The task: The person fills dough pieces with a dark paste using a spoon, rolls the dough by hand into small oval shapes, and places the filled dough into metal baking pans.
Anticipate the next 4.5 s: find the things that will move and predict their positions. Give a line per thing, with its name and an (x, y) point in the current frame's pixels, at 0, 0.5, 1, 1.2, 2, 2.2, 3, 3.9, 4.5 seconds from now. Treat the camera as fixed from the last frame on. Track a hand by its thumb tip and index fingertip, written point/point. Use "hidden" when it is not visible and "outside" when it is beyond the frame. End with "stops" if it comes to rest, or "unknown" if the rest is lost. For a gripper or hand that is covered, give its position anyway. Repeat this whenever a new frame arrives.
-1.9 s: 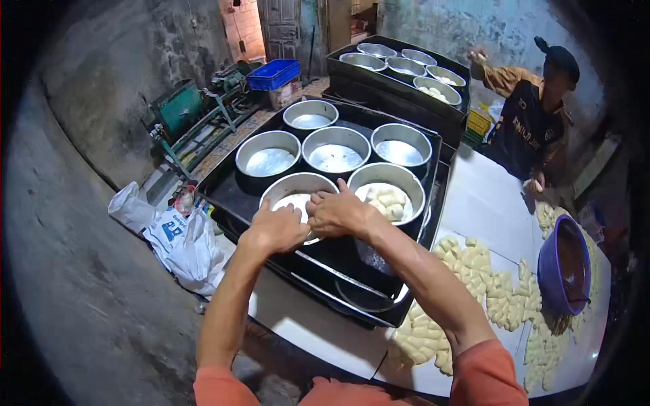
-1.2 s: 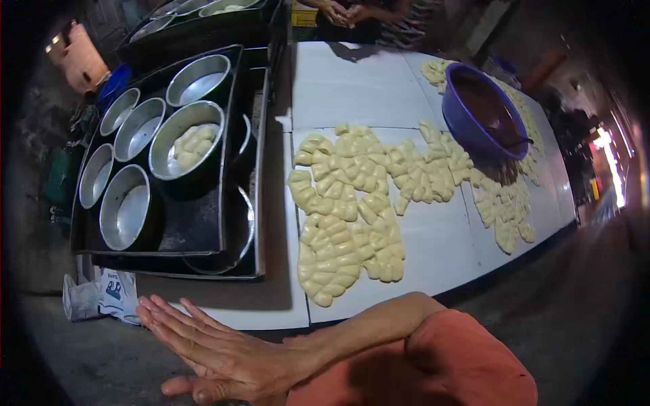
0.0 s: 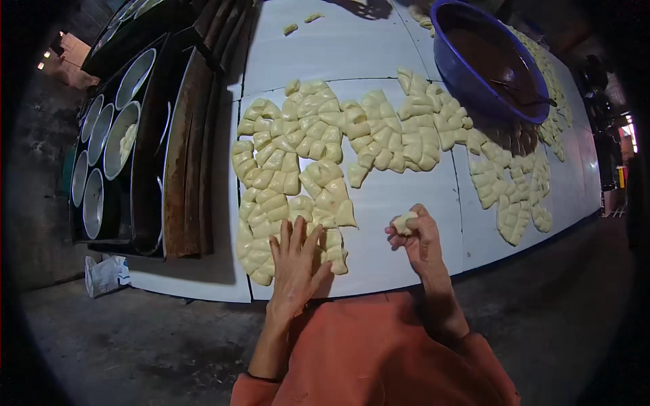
pale dough piece: (404, 223) (390, 214) (410, 203) (443, 186) (483, 85) (479, 91) (456, 147) (391, 182) (399, 204)
left hand: (330, 263)/(320, 229) (382, 219)/(381, 212) (400, 198)/(401, 192) (442, 183)/(438, 159) (446, 171)/(442, 159) (437, 179)/(432, 170) (443, 148)/(449, 148) (392, 164)/(392, 166) (402, 202)/(406, 196)
right hand: (405, 224)/(403, 215) (405, 214)/(398, 195) (412, 208)/(416, 198) (435, 195)/(441, 181) (481, 84)/(480, 86) (476, 94)/(474, 93) (466, 129)/(460, 126) (392, 194)/(391, 180) (402, 188)/(411, 193)

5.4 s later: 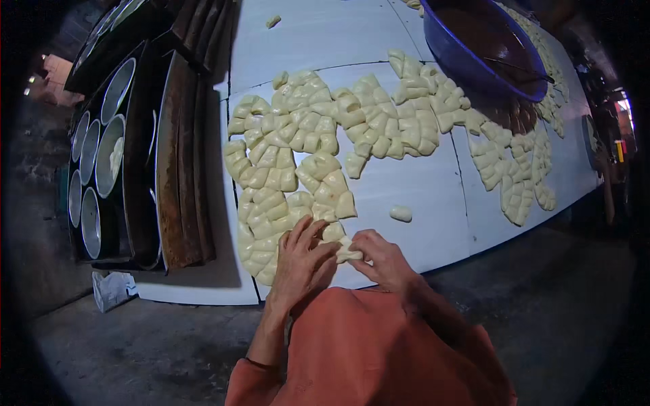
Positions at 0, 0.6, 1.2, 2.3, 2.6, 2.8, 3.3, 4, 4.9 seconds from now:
pale dough piece: (347, 251) (398, 230) (448, 179) (488, 68) (445, 124) (426, 135) (409, 162) (413, 171) (405, 200)
left hand: (331, 260)/(334, 247) (391, 240)/(390, 228) (467, 183)/(451, 148) (451, 118)/(451, 114) (426, 121)/(432, 127) (414, 134)/(413, 132) (411, 134)/(409, 139) (412, 171)/(413, 164) (327, 221)/(324, 190)
right hand: (354, 262)/(354, 249) (401, 233)/(403, 212) (457, 174)/(448, 163) (489, 53)/(486, 58) (456, 130)/(450, 111) (421, 154)/(434, 122) (414, 160)/(409, 147) (416, 157)/(424, 155) (340, 211)/(352, 199)

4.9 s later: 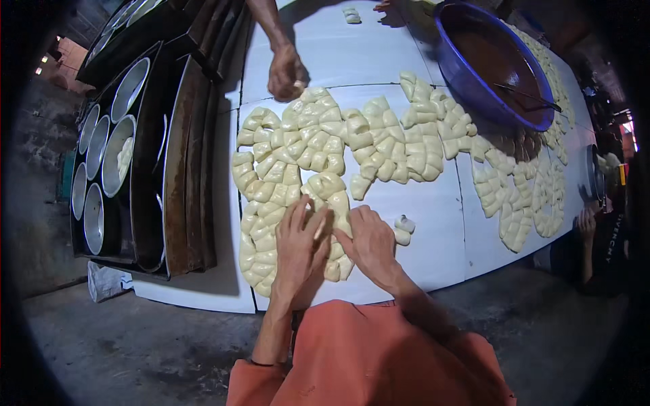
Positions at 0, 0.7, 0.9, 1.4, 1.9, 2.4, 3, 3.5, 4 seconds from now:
pale dough piece: (343, 225) (419, 208) (445, 183) (502, 91) (496, 88) (427, 151) (393, 175) (397, 191) (386, 222)
left hand: (327, 239)/(326, 210) (403, 213)/(402, 201) (448, 197)/(441, 168) (454, 163)/(451, 150) (441, 149)/(442, 147) (408, 154)/(409, 150) (394, 157)/(394, 156) (398, 187)/(405, 184) (377, 212)/(373, 205)
right hand: (340, 231)/(352, 219) (412, 214)/(414, 201) (433, 200)/(437, 181) (502, 82)/(499, 82) (491, 73)/(489, 78) (426, 166)/(434, 136) (397, 187)/(398, 171) (402, 180)/(407, 177) (396, 222)/(391, 209)

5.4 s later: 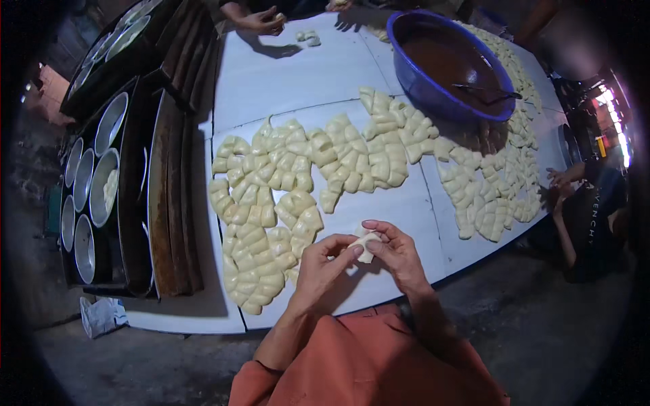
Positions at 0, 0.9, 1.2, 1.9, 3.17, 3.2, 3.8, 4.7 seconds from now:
pale dough piece: (367, 247) (447, 118) (439, 99) (442, 107) (375, 192) (374, 191) (380, 201) (374, 228)
left hand: (358, 253)/(353, 242) (447, 163)/(434, 141) (415, 168)/(412, 159) (426, 126)/(429, 125) (376, 172)/(376, 173) (373, 172)/(373, 174) (384, 200)/(387, 193) (358, 236)/(352, 230)
right hand: (370, 243)/(364, 228) (459, 102)/(456, 103) (434, 87)/(435, 89) (444, 84)/(441, 88) (384, 195)/(378, 180) (382, 198)/(377, 182) (383, 188)/(393, 189) (391, 239)/(393, 234)

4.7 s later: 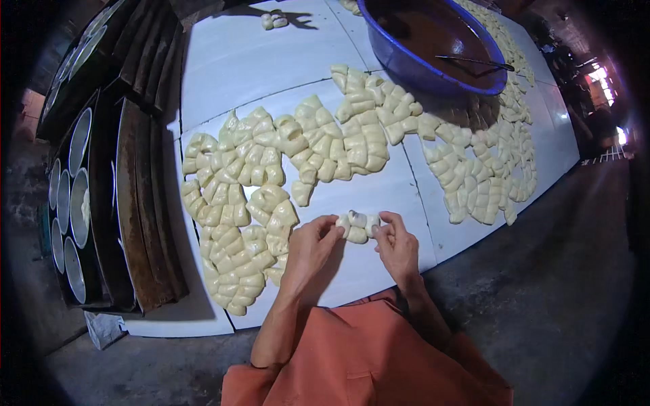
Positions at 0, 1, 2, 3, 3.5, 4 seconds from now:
pale dough piece: hidden (357, 269) (384, 177) (425, 76) (368, 136) (349, 156)
left hand: (340, 228)/(334, 220) (284, 275)/(282, 264) (405, 190)/(386, 150) (397, 123)/(403, 123) (350, 135)/(352, 133) (350, 133)/(355, 138)
right hand: (377, 228)/(379, 221) (362, 267)/(354, 256) (394, 168)/(391, 155) (424, 54)/(423, 59) (369, 152)/(373, 123) (358, 167)/(353, 151)

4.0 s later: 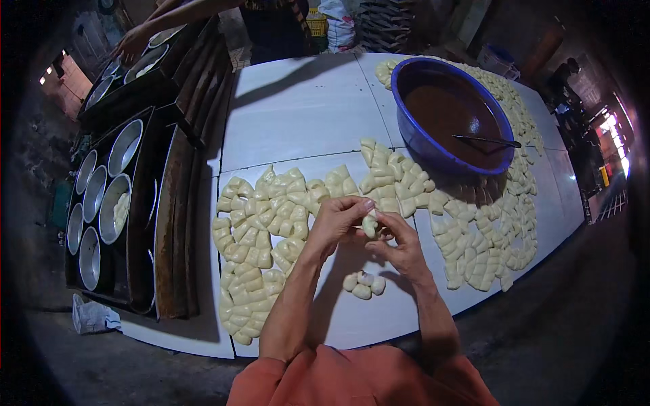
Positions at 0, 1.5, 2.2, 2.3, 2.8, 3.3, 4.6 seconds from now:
pale dough piece: (370, 224) (356, 267) hidden hidden hidden hidden hidden
pale dough piece: hidden hidden (360, 265) (355, 266) (391, 245) (458, 152) (403, 215)
left hand: (374, 206)/(377, 209) (337, 290)/(333, 280) (318, 279)/(311, 265) (342, 276)/(338, 264) (391, 245)/(387, 221) (422, 229)/(421, 214) (391, 214)/(389, 208)
right hand: (376, 235)/(374, 221) (357, 264)/(354, 254) (367, 264)/(357, 253) (364, 264)/(355, 255) (390, 251)/(396, 240) (465, 143)/(462, 142) (401, 229)/(408, 210)

